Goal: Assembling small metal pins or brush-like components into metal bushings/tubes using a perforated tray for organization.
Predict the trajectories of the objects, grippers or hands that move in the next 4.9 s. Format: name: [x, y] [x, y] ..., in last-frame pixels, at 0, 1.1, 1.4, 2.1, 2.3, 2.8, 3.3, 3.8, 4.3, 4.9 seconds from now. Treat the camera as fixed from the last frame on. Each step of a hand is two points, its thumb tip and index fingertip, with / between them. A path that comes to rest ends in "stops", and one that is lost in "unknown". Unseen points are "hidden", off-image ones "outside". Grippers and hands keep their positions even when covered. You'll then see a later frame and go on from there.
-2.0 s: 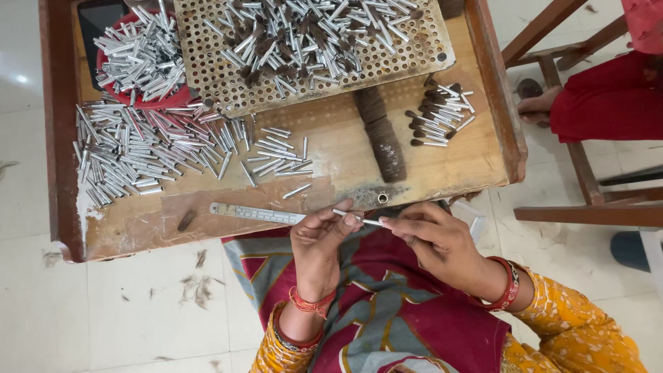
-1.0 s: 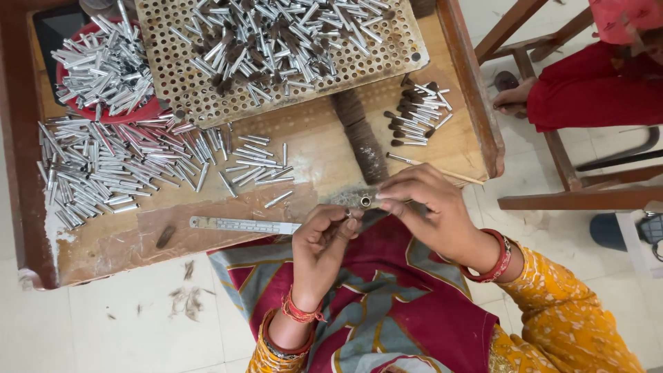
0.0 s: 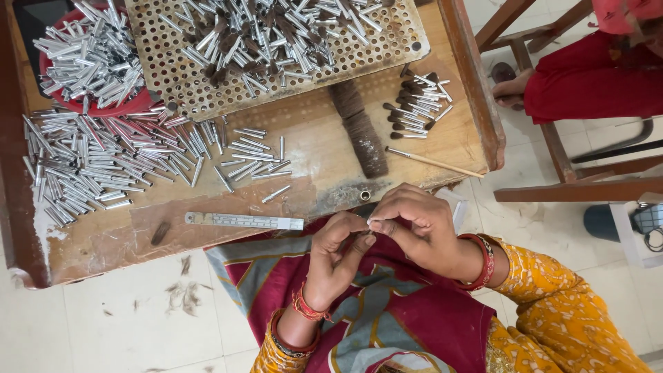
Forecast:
silver ferrule with brown bristles: [369, 225] [325, 233] [307, 226] [303, 222] [304, 223] [314, 240] [323, 243] [336, 248] [323, 240] [304, 230]
left hand: [373, 238]/[370, 231] [333, 259]/[317, 251] [283, 237]/[265, 221] [279, 235]/[265, 217] [281, 234]/[266, 217] [319, 250]/[314, 242] [335, 257]/[331, 248] [344, 259]/[337, 253] [328, 254]/[323, 245] [273, 227]/[266, 216]
right hand: [376, 225]/[377, 220] [340, 239]/[330, 229] [323, 232]/[313, 224] [319, 230]/[307, 223] [320, 232]/[309, 223] [337, 245]/[330, 239] [332, 246]/[323, 239] [337, 246]/[339, 243] [330, 251]/[322, 235] [321, 240]/[308, 229]

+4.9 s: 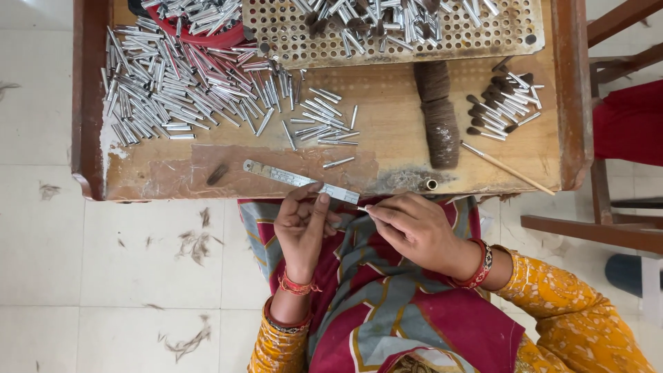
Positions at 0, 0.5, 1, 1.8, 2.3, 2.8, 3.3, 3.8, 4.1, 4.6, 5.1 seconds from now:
silver ferrule with brown bristles: [362, 208] [359, 200] [360, 202] [381, 213] [398, 219] hidden hidden hidden hidden hidden hidden
small steel ruler: [301, 181] [301, 178] [300, 180] [317, 178] stops
left hand: [325, 198]/[319, 186] [328, 194]/[319, 181] [328, 196]/[319, 182] [383, 248]/[376, 229] [381, 247]/[380, 247] [302, 239]/[300, 227] [422, 203]/[417, 145] [437, 147]/[443, 132] [446, 134]/[450, 118] [445, 142]/[458, 125] [450, 154]/[469, 118]
right hand: [375, 223]/[368, 208] [372, 214]/[366, 202] [373, 217]/[366, 204] [391, 221]/[365, 212] [410, 230]/[389, 219] [530, 136]/[534, 117] [497, 192]/[495, 146] [442, 215]/[448, 184] [457, 198]/[455, 178] [473, 209]/[458, 192] [473, 195]/[456, 180]

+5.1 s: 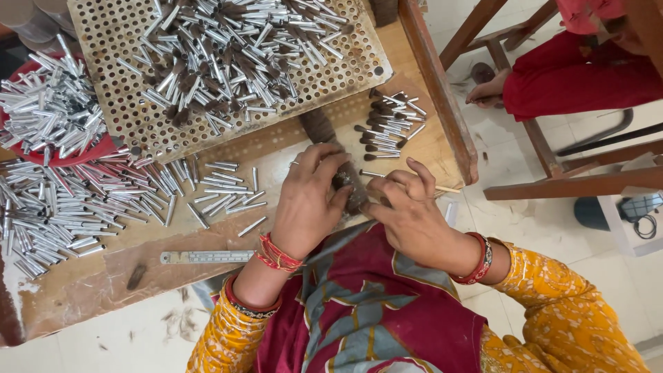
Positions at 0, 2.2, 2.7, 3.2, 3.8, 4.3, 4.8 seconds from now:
small tuft of brown bristles: [363, 207] [351, 178] stops
left hand: [344, 190]/[344, 156] [208, 259]/[198, 257] [194, 255]/[186, 259] [219, 280]/[215, 273] [259, 298]/[255, 299] [268, 305]/[263, 305] [268, 312]/[264, 310]

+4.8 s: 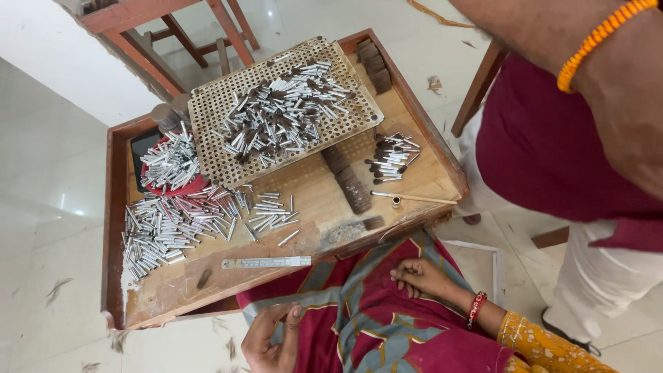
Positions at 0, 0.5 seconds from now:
left hand: [295, 307]/[292, 306] [312, 307]/[312, 301]

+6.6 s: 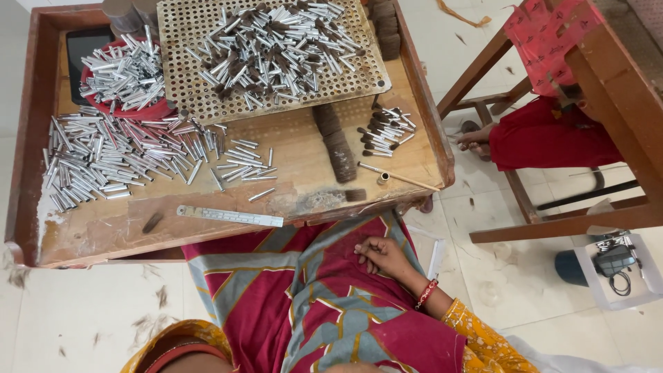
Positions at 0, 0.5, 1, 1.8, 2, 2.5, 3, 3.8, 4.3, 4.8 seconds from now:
small brass cylindrical cup: [383, 177] [383, 177] [383, 177] [383, 177] [383, 177] [383, 177] [383, 177] [383, 177] [383, 177] [363, 201]
small tuft of brown bristles: [355, 195] [355, 195] [355, 195] [345, 197] [344, 201] [342, 217] [339, 234] [354, 242] [396, 211] [372, 207]
right hand: [360, 247]/[359, 256] [359, 247]/[359, 257] [358, 247]/[359, 257] [354, 209]/[348, 195] [354, 209]/[350, 200] [351, 219]/[346, 210] [354, 242]/[350, 235] [362, 249]/[361, 240] [399, 222]/[400, 217] [383, 208]/[378, 204]

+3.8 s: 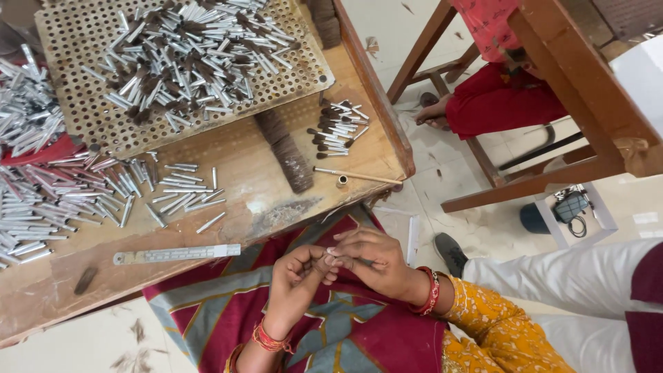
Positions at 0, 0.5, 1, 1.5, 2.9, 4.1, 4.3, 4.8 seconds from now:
small brass cylindrical cup: [342, 181] [342, 181] [331, 212] [319, 221] [315, 208] [288, 219] [292, 219] [293, 220]
small tuft of brown bristles: [329, 255] [369, 213] [343, 212] [325, 219] hidden hidden hidden hidden
left hand: [328, 258]/[334, 258] [347, 202]/[335, 186] [327, 220]/[324, 205] [316, 230]/[312, 216] [308, 241]/[298, 230] [274, 253]/[267, 250] [276, 251]/[268, 248] [287, 242]/[278, 234]
right hand: [339, 261]/[337, 253] [375, 224]/[375, 219] [355, 211]/[348, 207] [334, 222]/[328, 216] [319, 218]/[316, 204] [294, 229]/[291, 213] [297, 229]/[293, 213] [302, 228]/[294, 211]

